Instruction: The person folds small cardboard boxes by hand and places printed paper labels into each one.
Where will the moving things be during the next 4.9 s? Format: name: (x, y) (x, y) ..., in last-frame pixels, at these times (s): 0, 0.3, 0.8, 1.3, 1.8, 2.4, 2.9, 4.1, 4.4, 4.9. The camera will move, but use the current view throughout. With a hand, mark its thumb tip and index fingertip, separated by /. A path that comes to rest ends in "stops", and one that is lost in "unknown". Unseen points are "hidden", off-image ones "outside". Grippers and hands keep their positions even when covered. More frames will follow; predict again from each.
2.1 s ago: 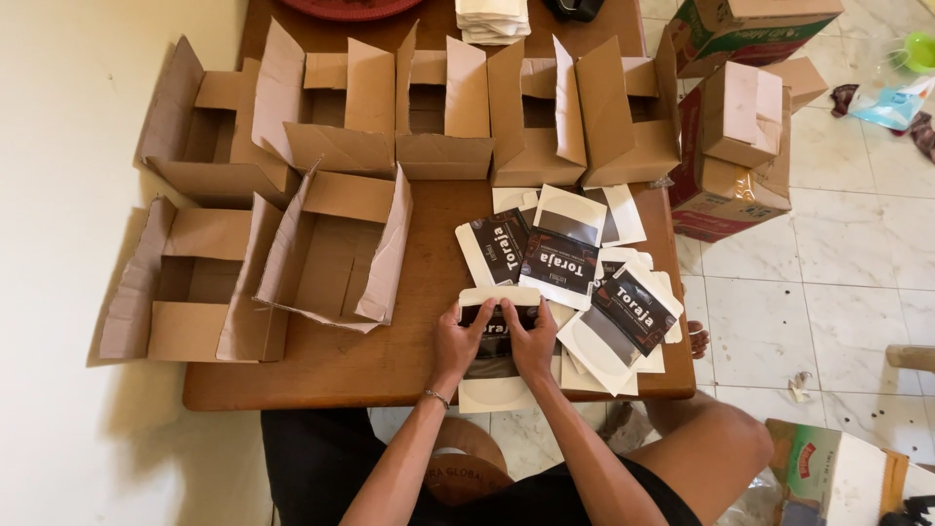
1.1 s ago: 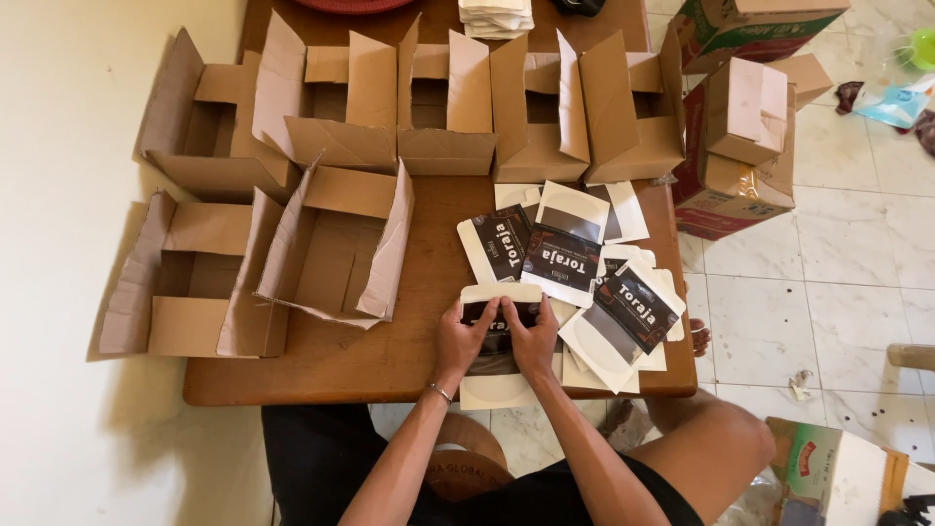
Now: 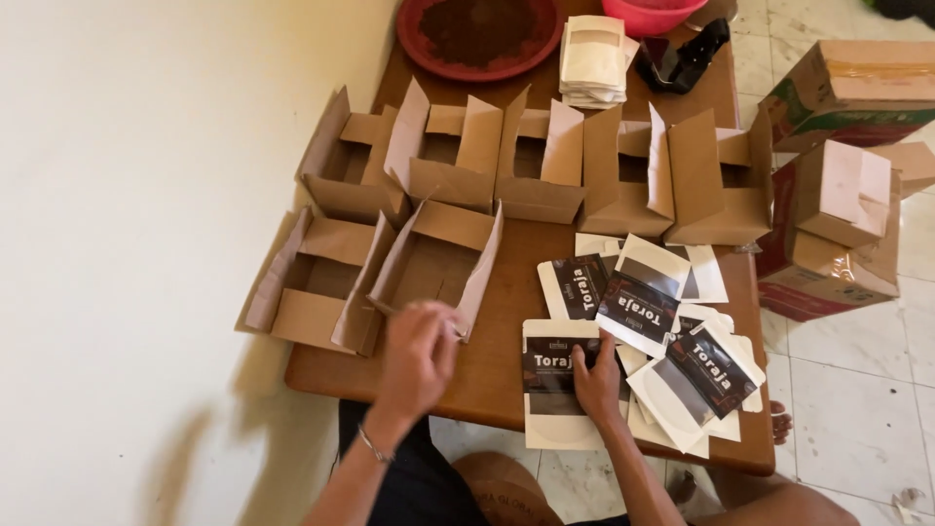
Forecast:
open brown cardboard box: (438, 267) (439, 270) (433, 277) (485, 295) (508, 308) (500, 317) (497, 323) (514, 321) (516, 315) (514, 312)
stack of Toraja labels: (562, 383) (562, 384) (568, 357) (604, 354) (513, 420) (505, 417) (496, 385) (516, 372) (515, 372) (520, 335)
left hand: (454, 323)/(462, 321) (463, 348)/(440, 324) (427, 350)/(436, 339) (468, 375)/(496, 360) (502, 407)/(497, 392) (483, 393)/(450, 333) (464, 384)/(456, 337) (478, 295)/(476, 244) (468, 284)/(478, 235) (478, 288)/(480, 235)
right hand: (579, 347)/(592, 332) (580, 356)/(592, 331) (599, 337)/(609, 327) (643, 339)/(640, 332) (546, 378)/(534, 356) (547, 389)/(550, 346) (525, 355)/(521, 363) (516, 365)/(534, 333) (515, 364)/(533, 333) (535, 327)/(538, 291)

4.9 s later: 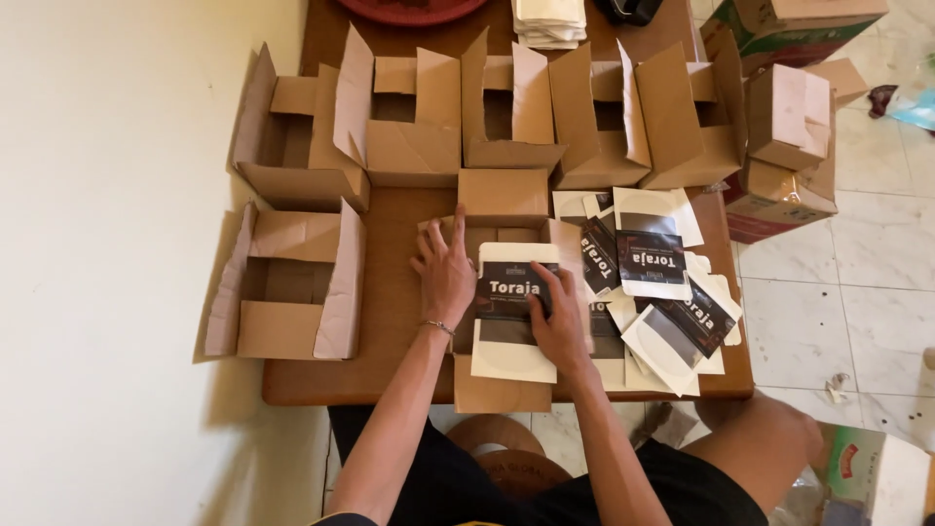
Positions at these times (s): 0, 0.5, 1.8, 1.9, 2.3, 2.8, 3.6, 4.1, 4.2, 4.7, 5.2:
stack of Toraja labels: (517, 311) (513, 296) (508, 280) (508, 282) (508, 281) (506, 283) (501, 285) stops
left hand: (464, 266)/(459, 209) (465, 242)/(461, 208) (464, 242)/(460, 210) (466, 242)/(452, 214) (463, 243)/(442, 217) (468, 221)/(447, 214) (442, 243)/(467, 231) (492, 285)/(491, 228) (493, 288)/(487, 232) (500, 298)/(484, 254) (501, 296)/(482, 253)
right hand: (531, 300)/(531, 263) (528, 287)/(538, 238) (544, 293)/(544, 246) (544, 294)/(544, 248) (544, 293)/(541, 246) (543, 295)/(541, 248) (533, 286)/(531, 237) (527, 282)/(537, 235) (530, 283)/(539, 235) (514, 294)/(531, 258) (503, 326)/(519, 266)

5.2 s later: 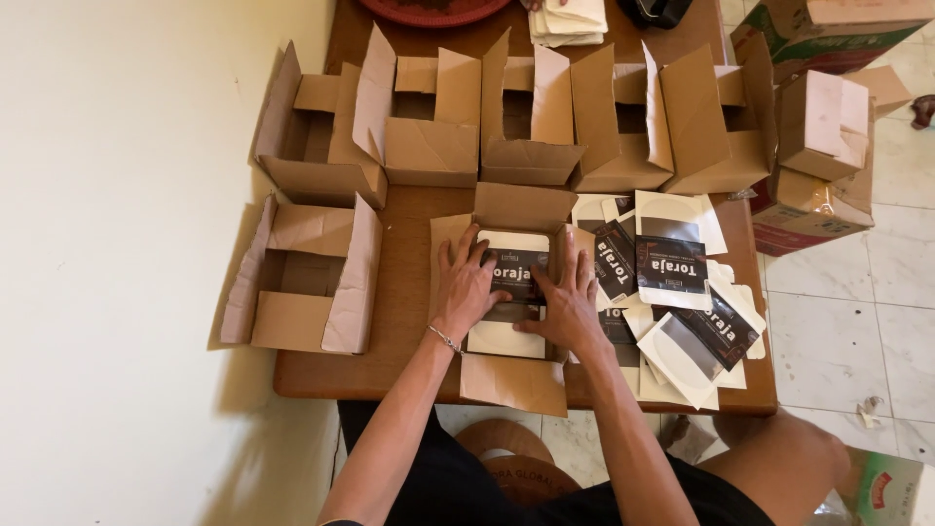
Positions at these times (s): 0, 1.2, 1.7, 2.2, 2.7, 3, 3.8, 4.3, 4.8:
left hand: (512, 301)/(495, 256) (512, 327)/(497, 259) (502, 337)/(498, 260) (506, 336)/(501, 262) (510, 310)/(504, 261) (504, 323)/(500, 263) (506, 325)/(501, 263) (505, 304)/(503, 261) (504, 321)/(502, 264)
right hand: (513, 331)/(532, 272) (530, 351)/(537, 275) (527, 354)/(536, 275) (516, 333)/(537, 275) (517, 331)/(546, 260) (529, 322)/(546, 254) (531, 320)/(554, 253) (516, 326)/(554, 249) (548, 314)/(555, 253)

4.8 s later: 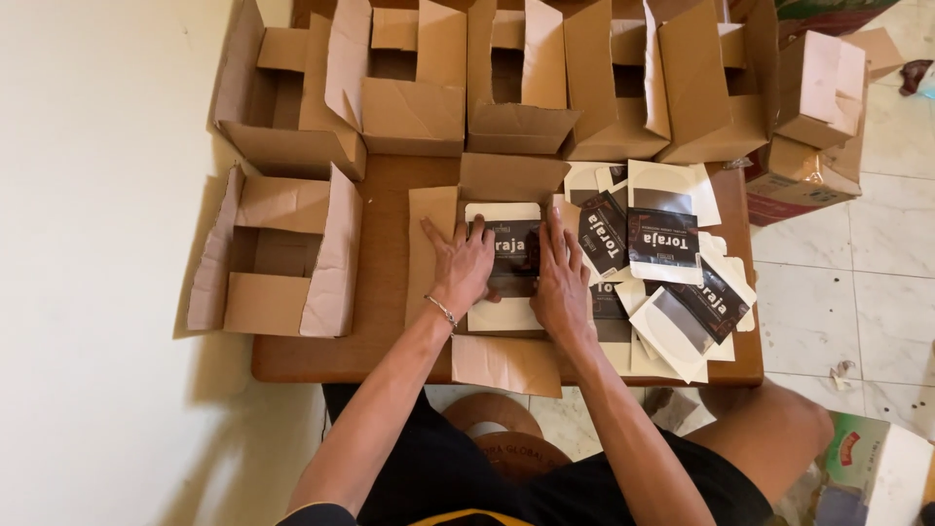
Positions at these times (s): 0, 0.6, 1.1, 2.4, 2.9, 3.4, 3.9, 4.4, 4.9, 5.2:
left hand: (491, 299)/(489, 239) (511, 312)/(492, 244) (511, 283)/(497, 246) (489, 279)/(485, 239) (487, 274)/(486, 251) (501, 287)/(488, 252) (507, 286)/(490, 248) (498, 280)/(489, 253) (501, 284)/(481, 242) (466, 287)/(463, 245)
right hand: (536, 291)/(544, 227) (525, 297)/(545, 226) (526, 288)/(544, 228) (535, 284)/(535, 239) (516, 298)/(523, 264) (512, 306)/(523, 264) (511, 304)/(522, 263) (513, 295)/(525, 267) (522, 290)/(524, 249) (533, 290)/(536, 242)

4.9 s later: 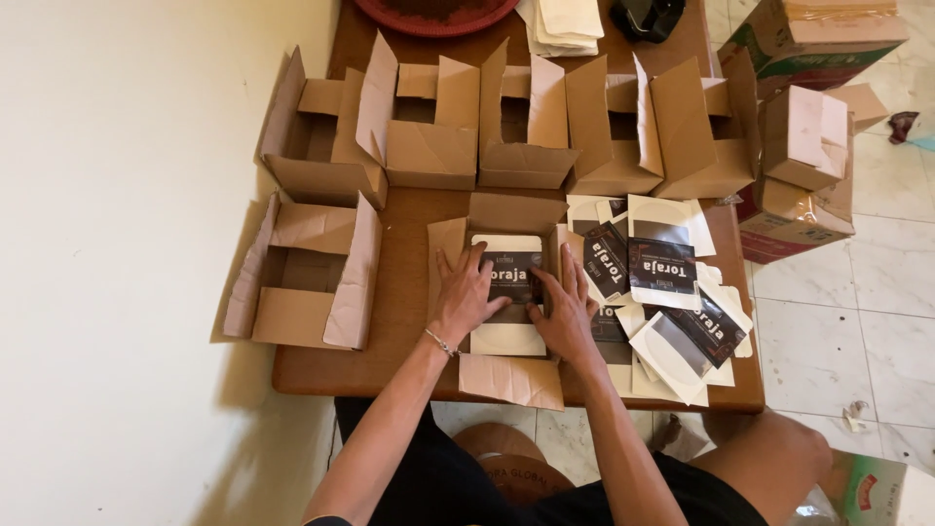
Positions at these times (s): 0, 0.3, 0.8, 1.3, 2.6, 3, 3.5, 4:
black and white Toraja label: (691, 339) (691, 339) (691, 339) (691, 339) (691, 339) (691, 339) (716, 325) (704, 316)
left hand: (508, 303)/(490, 264) (476, 303)/(474, 264) (462, 307)/(476, 280) (498, 386)/(488, 310) (503, 383)/(491, 327) (504, 383)/(492, 327) (563, 381)/(558, 343) (693, 361)/(678, 339)
right hand: (528, 309)/(531, 271) (538, 308)/(541, 263) (546, 335)/(560, 283) (543, 332)/(555, 285) (539, 284)/(540, 227) (549, 299)/(558, 252) (664, 331)/(657, 309) (712, 332)/(756, 315)

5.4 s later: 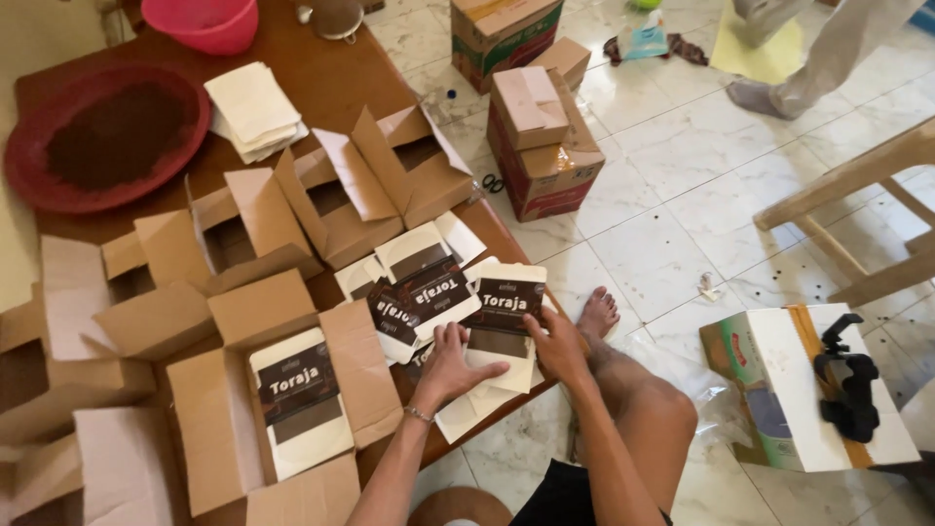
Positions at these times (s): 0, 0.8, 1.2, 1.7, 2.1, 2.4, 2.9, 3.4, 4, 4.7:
black and white Toraja label: (504, 321) (506, 339) (491, 324) (490, 319) (482, 314) (486, 322) (474, 325) (471, 323) (474, 325) (454, 353)
black and white Toraja label: (427, 279) (427, 279) (427, 279) (427, 279) (427, 279) (427, 279) (410, 285) stops
black and white Toraja label: hidden hidden hidden (526, 299) (518, 291) (520, 298) (513, 326) (532, 345) (583, 327) (520, 322)
left hand: (508, 368)/(466, 344) (489, 403)/(485, 338) (459, 383)/(471, 326) (472, 383)/(472, 320) (474, 374)/(463, 318) (480, 377)/(464, 321) (508, 385)/(449, 326) (519, 380)/(446, 328) (520, 387)/(449, 330) (522, 351)/(518, 325)
right hand: (524, 315)/(524, 316) (568, 307)/(557, 299) (564, 293)/(544, 311) (492, 343)/(505, 315) (523, 353)/(511, 322) (498, 360)/(491, 340) (521, 349)/(504, 342) (565, 350)/(532, 334) (640, 334)/(616, 311) (594, 331)/(580, 315)

